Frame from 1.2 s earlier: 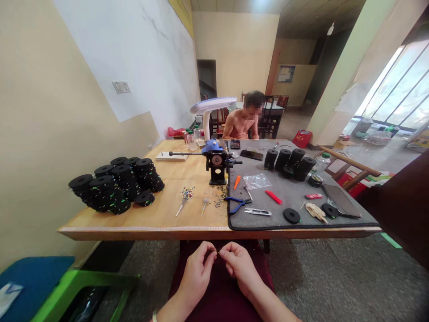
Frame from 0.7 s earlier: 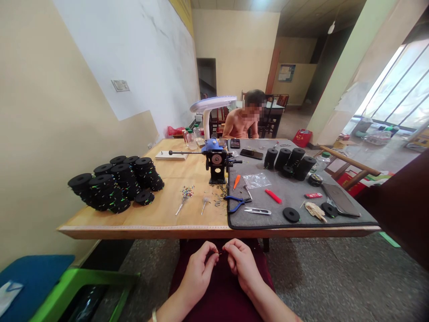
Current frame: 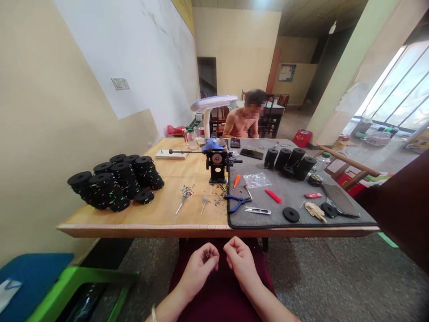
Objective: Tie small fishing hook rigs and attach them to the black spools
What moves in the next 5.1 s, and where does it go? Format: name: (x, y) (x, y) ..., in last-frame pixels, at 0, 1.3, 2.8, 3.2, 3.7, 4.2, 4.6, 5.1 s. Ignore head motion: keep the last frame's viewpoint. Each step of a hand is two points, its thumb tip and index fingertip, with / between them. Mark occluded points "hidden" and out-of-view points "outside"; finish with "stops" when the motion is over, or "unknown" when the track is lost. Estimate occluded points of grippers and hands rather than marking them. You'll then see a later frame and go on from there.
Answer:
thin dark bundle of wire-mounted line stoppers: (211, 259) (198, 258) hidden hidden hidden (165, 209) stops
white-stemmed bundle of small rig fittings: (182, 204) (182, 204) (182, 204) (182, 204) (182, 204) (182, 205) (182, 206) (215, 258)
left hand: (219, 256)/(217, 260) (205, 240)/(205, 239) (216, 248)/(215, 256) (193, 228)/(193, 226) (171, 206)/(173, 200) (184, 201)/(186, 197) (189, 206)/(189, 208) (220, 252)/(214, 256)
right hand: (224, 245)/(230, 252) (223, 248)/(226, 253) (217, 254)/(218, 260) (220, 245)/(226, 252) (220, 246)/(224, 251) (219, 248)/(222, 254) (223, 241)/(226, 248) (220, 242)/(224, 251)

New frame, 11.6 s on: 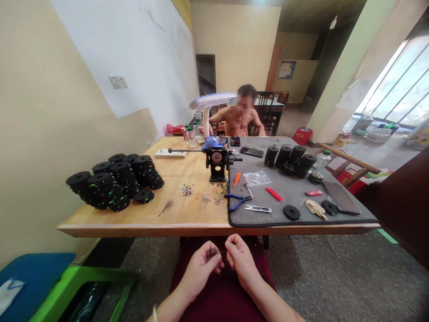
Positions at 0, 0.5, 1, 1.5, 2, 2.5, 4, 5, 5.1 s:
white-stemmed bundle of small rig fittings: (216, 257) (213, 260) (213, 260) (213, 256) (213, 257) (212, 258) (211, 261) (205, 252) (205, 252)
left hand: (222, 254)/(218, 258) (220, 254)/(218, 257) (222, 251)/(219, 255) (216, 244)/(213, 251) (218, 246)/(214, 250) (218, 254)/(217, 255) (221, 251)/(218, 254) (212, 245)/(210, 248) (212, 245)/(210, 247)
right hand: (225, 240)/(229, 245) (223, 242)/(228, 246) (222, 243)/(226, 247) (223, 242)/(227, 247) (220, 246)/(224, 250) (221, 244)/(226, 249) (223, 243)/(226, 247) (222, 258)/(223, 257) (222, 258)/(223, 257)

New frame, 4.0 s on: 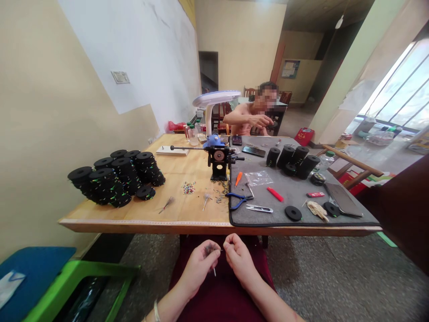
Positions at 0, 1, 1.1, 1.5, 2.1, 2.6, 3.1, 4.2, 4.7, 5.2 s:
white-stemmed bundle of small rig fittings: (212, 259) (206, 250) (206, 250) (199, 255) (203, 255) (201, 255) (205, 253) (215, 258) stops
left hand: (222, 250)/(219, 253) (213, 244)/(211, 246) (213, 243)/(211, 245) (210, 243)/(208, 243) (217, 240)/(211, 250) (215, 241)/(211, 250) (218, 246)/(214, 256) (220, 249)/(212, 253) stops
right hand: (224, 242)/(227, 246) (223, 257)/(224, 256) (223, 257)/(224, 256) (223, 246)/(225, 250) (222, 244)/(218, 250) (218, 250)/(222, 255) (213, 250)/(213, 246) (218, 243)/(224, 252) (215, 248)/(222, 255) (216, 247)/(223, 254)

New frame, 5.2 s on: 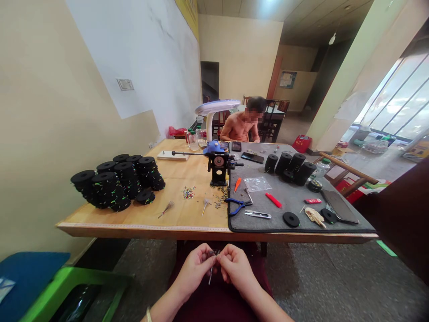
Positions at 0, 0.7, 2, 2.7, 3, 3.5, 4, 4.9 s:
white-stemmed bundle of small rig fittings: (212, 265) (211, 267) (210, 264) (210, 261) (208, 260) (205, 259) (193, 245) (200, 252)
left hand: (221, 256)/(213, 260) (223, 258)/(214, 263) (221, 259)/(213, 262) (216, 265)/(216, 266) (220, 258)/(218, 265) (212, 245)/(214, 246) (199, 234)/(200, 234) (214, 250)/(209, 259)
right hand: (215, 253)/(221, 261) (215, 252)/(218, 252) (221, 248)/(226, 254) (221, 249)/(226, 255) (220, 250)/(224, 255) (222, 264)/(222, 267) (226, 261)/(230, 264) (221, 253)/(225, 259)

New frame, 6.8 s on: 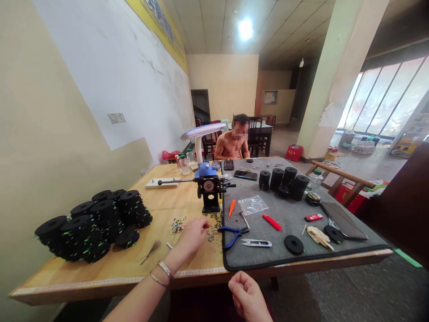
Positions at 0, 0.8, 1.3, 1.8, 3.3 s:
left hand: (206, 230)/(209, 231) (221, 225)/(219, 221) (214, 237)/(217, 236) (211, 303)/(209, 294) (212, 304)/(211, 293)
right hand: (230, 278)/(235, 288) (232, 280)/(238, 290) (230, 288)/(235, 299) (211, 315)/outside (211, 312)/(218, 320)

